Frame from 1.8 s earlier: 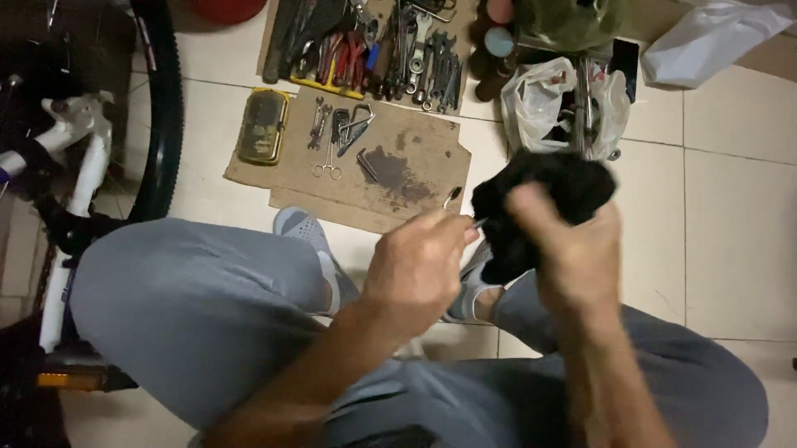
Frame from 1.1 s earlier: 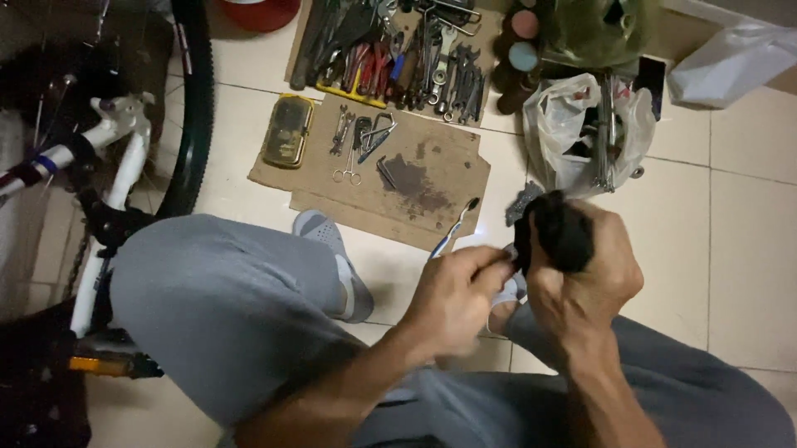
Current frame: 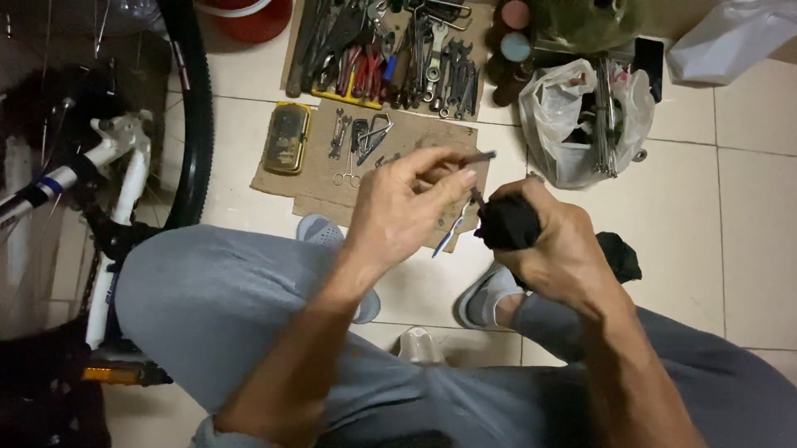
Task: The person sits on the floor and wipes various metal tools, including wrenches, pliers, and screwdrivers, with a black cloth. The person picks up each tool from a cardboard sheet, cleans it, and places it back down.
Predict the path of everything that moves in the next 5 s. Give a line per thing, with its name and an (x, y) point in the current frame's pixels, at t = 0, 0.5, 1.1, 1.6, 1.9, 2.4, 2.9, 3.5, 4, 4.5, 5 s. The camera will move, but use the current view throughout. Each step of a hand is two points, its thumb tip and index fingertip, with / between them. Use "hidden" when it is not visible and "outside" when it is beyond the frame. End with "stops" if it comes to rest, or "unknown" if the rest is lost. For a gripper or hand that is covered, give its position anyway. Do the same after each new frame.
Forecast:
black cloth: (508, 223) (587, 211) (526, 220) (535, 202) (512, 219) (499, 225) (517, 242) (507, 233) (522, 189) (554, 237) (519, 274)
long hex key: (476, 190) (448, 199) (518, 200) (488, 162) (472, 150) (454, 155) (465, 157) (524, 169) (507, 221) (482, 257) (486, 274)
left hand: (472, 176)/(463, 169) (421, 208)/(420, 216) (473, 244)/(470, 245) (473, 233)/(475, 231) (475, 221)/(481, 214) (452, 208)/(460, 207) (460, 208)/(466, 211) (473, 233)/(472, 234) (476, 250)/(489, 257) (463, 262)/(474, 271) (468, 287)/(464, 292)
right hand: (500, 253)/(492, 197) (556, 193)/(586, 170) (509, 186)/(528, 174) (579, 154)/(552, 151) (522, 212)/(534, 179) (527, 234)/(544, 195) (576, 223)/(541, 202) (488, 237)/(503, 225) (551, 157)/(553, 153) (587, 217)/(575, 207) (550, 313)/(513, 252)

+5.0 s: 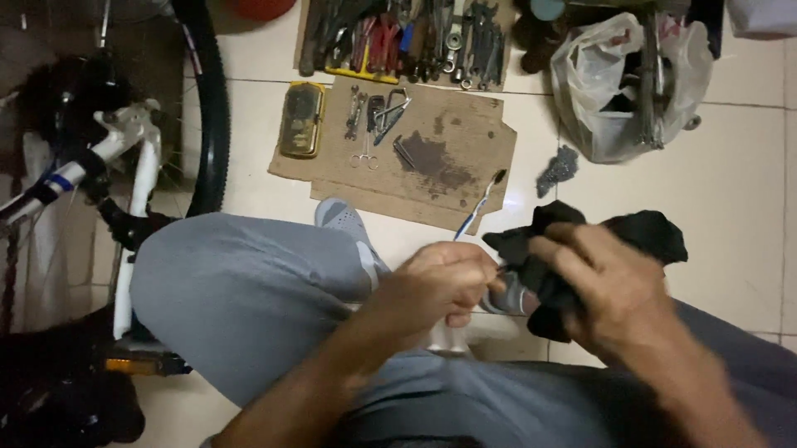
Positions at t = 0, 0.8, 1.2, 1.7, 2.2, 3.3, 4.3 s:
black cloth: (543, 264) (597, 193) (516, 153) (525, 181) (519, 170) (508, 155) (511, 111)
long hex key: (502, 268) (573, 39) (471, 86) (429, 122) (443, 117) stops
medium silver hex key: (391, 107) (391, 107) (391, 107) (391, 107) (391, 107) (402, 93) (483, 105)
left hand: (483, 281)/(478, 286) (577, 68)/(569, 80) (488, 95)/(489, 115) (433, 127)/(425, 135) (439, 127)/(437, 131) (389, 115)/(388, 124) (467, 121)/(467, 124)
right hand: (578, 307)/(536, 240) (582, 176)/(584, 145) (495, 155)/(493, 141) (519, 162)/(519, 163) (516, 147)/(514, 148) (512, 127)/(509, 132) (503, 105)/(517, 98)

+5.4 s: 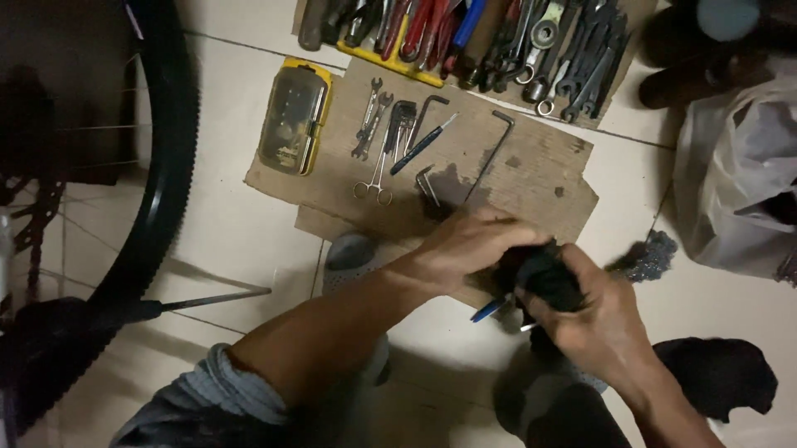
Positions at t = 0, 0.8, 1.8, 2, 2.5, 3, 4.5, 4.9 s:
black cloth: (543, 281) (597, 300) (600, 317) (603, 320) (610, 321) (606, 316) (585, 308) (584, 310)
long hex key: (488, 159) (488, 159) (488, 159) (488, 159) (498, 140) (487, 143) stops
medium silver hex key: (528, 326) (555, 241) (481, 180) (484, 190) hidden hidden (475, 153) (475, 153)
left hand: (548, 236)/(543, 249) (525, 228)/(542, 227) (502, 135)/(486, 139) (501, 145)/(490, 142) (512, 140)/(491, 141) (487, 129)/(480, 136) (439, 183)/(419, 199) (431, 193)/(423, 185)
right hand: (524, 299)/(537, 274) (602, 267)/(618, 254) (585, 304)/(598, 294) (590, 306)/(604, 300) (599, 305)/(609, 286) (595, 301)/(597, 297) (578, 289)/(583, 283) (576, 284)/(577, 277)

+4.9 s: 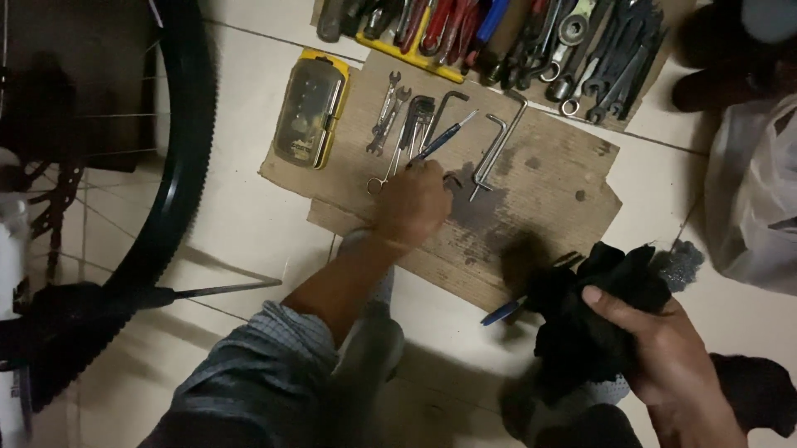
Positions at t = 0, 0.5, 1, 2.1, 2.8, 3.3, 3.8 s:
black cloth: (598, 317) (605, 293) (595, 291) (600, 291) (591, 280) (572, 289) (661, 300)
small dark hex key: (442, 193) (509, 236) (560, 295) hidden hidden hidden hidden
left hand: (443, 189)/(435, 181) (503, 250)/(497, 244) (555, 291)/(550, 300) (559, 250)/(558, 250) (543, 279)/(534, 292) (511, 309)/(528, 301) (486, 192)/(483, 193)
right hand: (590, 290)/(592, 282) (598, 281)/(604, 266) (580, 301)/(596, 302) (581, 315)/(596, 295) (590, 320)/(595, 251) (565, 343)/(559, 286) (640, 288)/(662, 273)

